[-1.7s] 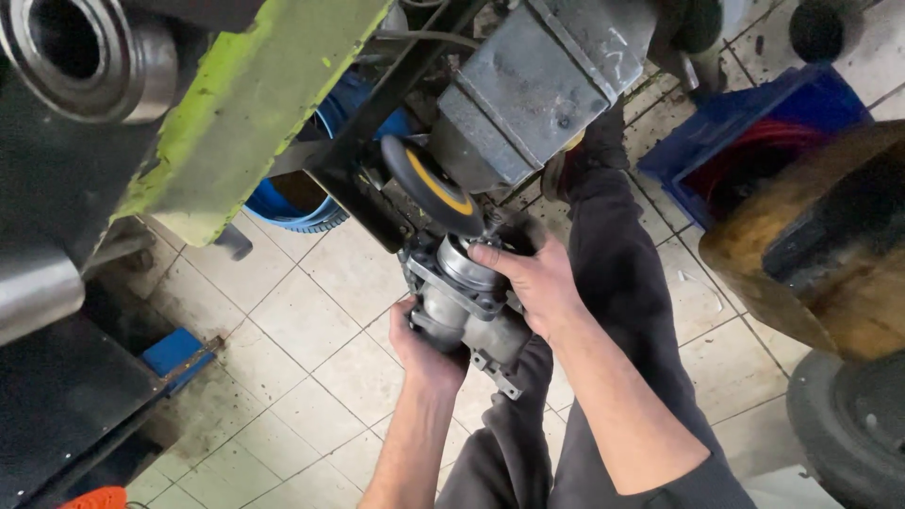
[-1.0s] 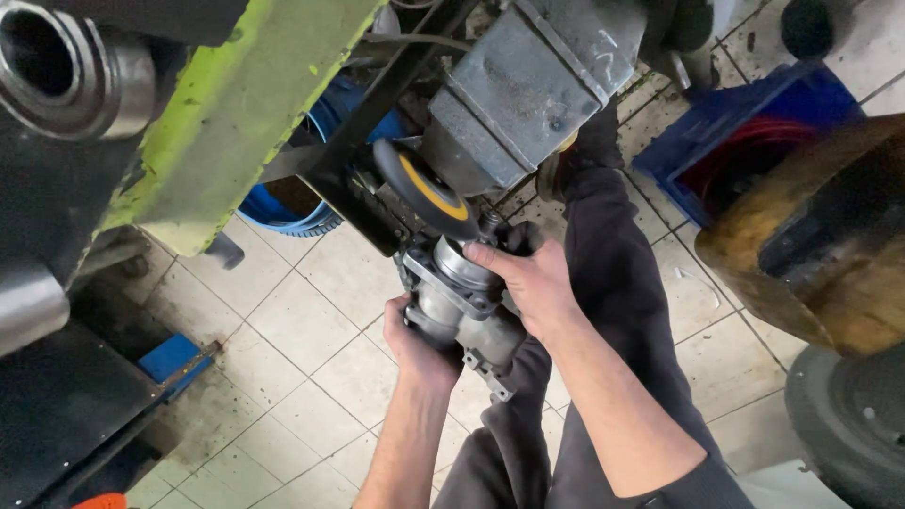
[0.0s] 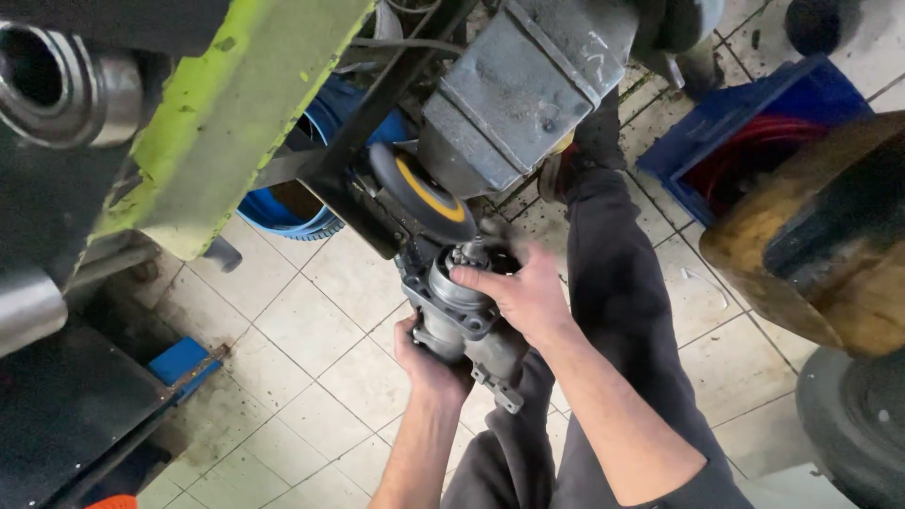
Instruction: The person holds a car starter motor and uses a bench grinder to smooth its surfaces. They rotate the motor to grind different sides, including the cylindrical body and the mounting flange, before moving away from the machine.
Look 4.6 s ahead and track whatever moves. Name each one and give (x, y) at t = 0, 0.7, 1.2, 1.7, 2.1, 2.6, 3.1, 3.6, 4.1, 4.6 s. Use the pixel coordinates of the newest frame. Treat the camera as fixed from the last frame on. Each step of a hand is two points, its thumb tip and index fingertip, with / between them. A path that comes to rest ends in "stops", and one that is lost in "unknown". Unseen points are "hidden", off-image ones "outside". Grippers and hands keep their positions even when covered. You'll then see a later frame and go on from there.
grey metal starter motor housing: (461, 314) (463, 319) (466, 325) (472, 345) (438, 382) (399, 485) (446, 432) (507, 275) (488, 235) (476, 235)
left hand: (413, 314)/(448, 292) (417, 318)/(453, 294) (423, 326)/(463, 297) (413, 339)/(462, 312) (369, 424)/(412, 392) (341, 474)/(370, 429) (387, 412)/(416, 398) (444, 270)/(475, 255) (434, 231)/(469, 212) (434, 231)/(461, 211)
right hand: (457, 271)/(474, 241) (457, 274)/(474, 252) (450, 280)/(480, 238) (503, 247)/(480, 249) (447, 313)/(430, 314) (424, 461)/(414, 447) (475, 411)/(472, 366) (545, 234)/(534, 223) (512, 207)/(518, 185) (487, 218)/(499, 190)

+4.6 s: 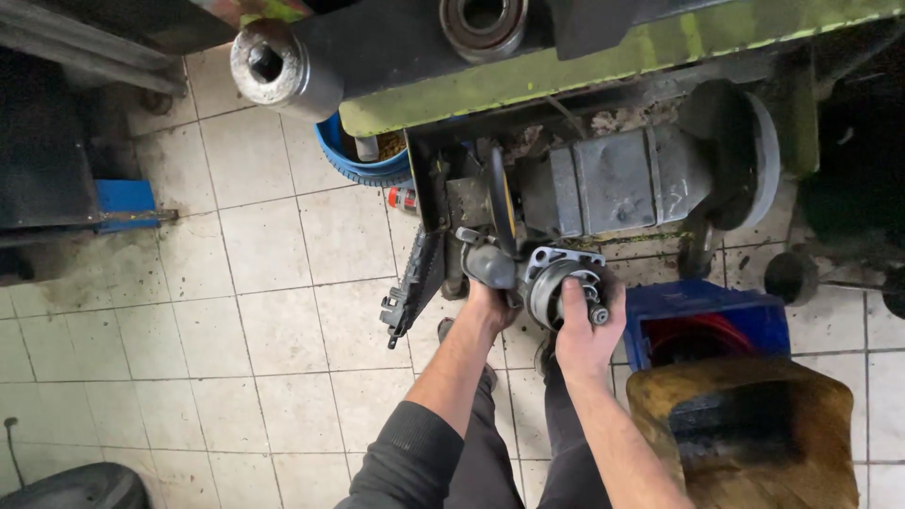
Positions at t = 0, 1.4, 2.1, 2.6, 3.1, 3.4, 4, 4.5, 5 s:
grey metal starter motor housing: (534, 280) (546, 276) (561, 275) (568, 284) (567, 284) (565, 284) (558, 285) (546, 279) (535, 290)
left hand: (490, 247)/(522, 249) (504, 246)/(538, 248) (512, 274)/(553, 278) (516, 276)/(555, 287) (517, 270)/(555, 302) (523, 279)/(538, 301) (544, 288)/(537, 283) (525, 285)/(531, 293) (526, 304)/(503, 295)
right hand: (573, 285)/(587, 271) (618, 254)/(608, 251) (616, 234)/(590, 245) (616, 239)/(589, 260) (617, 250)/(585, 271) (612, 252)/(581, 276) (608, 253)/(575, 276) (599, 249)/(568, 283) (587, 264)/(552, 281)

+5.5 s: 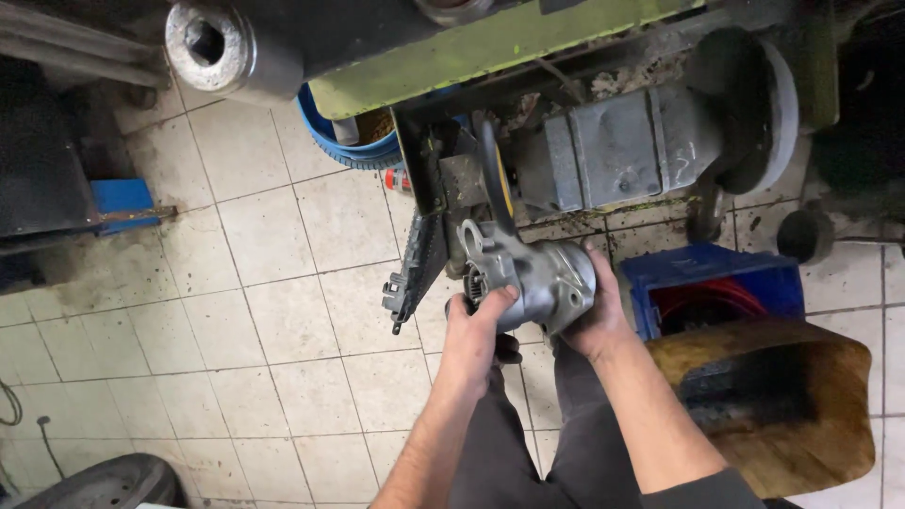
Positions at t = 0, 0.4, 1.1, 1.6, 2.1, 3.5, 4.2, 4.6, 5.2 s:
grey metal starter motor housing: (526, 281) (529, 285) (559, 289) (531, 354) (503, 386) (519, 357) outside outside outside
left hand: (509, 289)/(493, 292) (509, 294)/(490, 303) (603, 327)/(518, 324) (509, 376)/(493, 331) (480, 409)/(480, 367) (477, 376)/(469, 292) outside outside outside/(283, 487)
right hand: (594, 244)/(548, 247) (599, 242)/(544, 249) (613, 247)/(561, 253) (613, 347)/(568, 304) (586, 257)/(620, 223) (550, 409)/(554, 310) outside outside outside

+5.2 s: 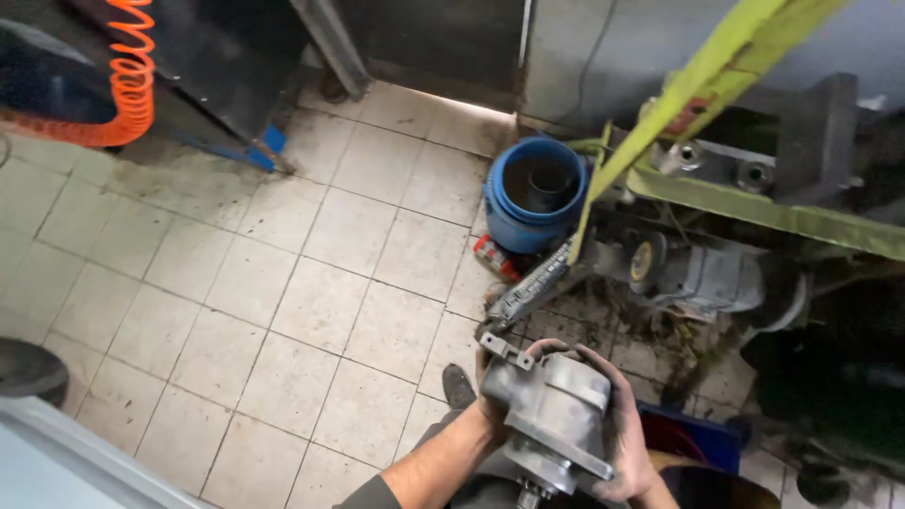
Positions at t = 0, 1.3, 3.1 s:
grey metal starter motor housing: (552, 413) (654, 352) (656, 294)
left hand: (493, 336)/(562, 342) (619, 294)/(640, 301) unknown
right hand: (587, 489)/(593, 358) (701, 359)/(660, 344) (703, 316)/(663, 290)

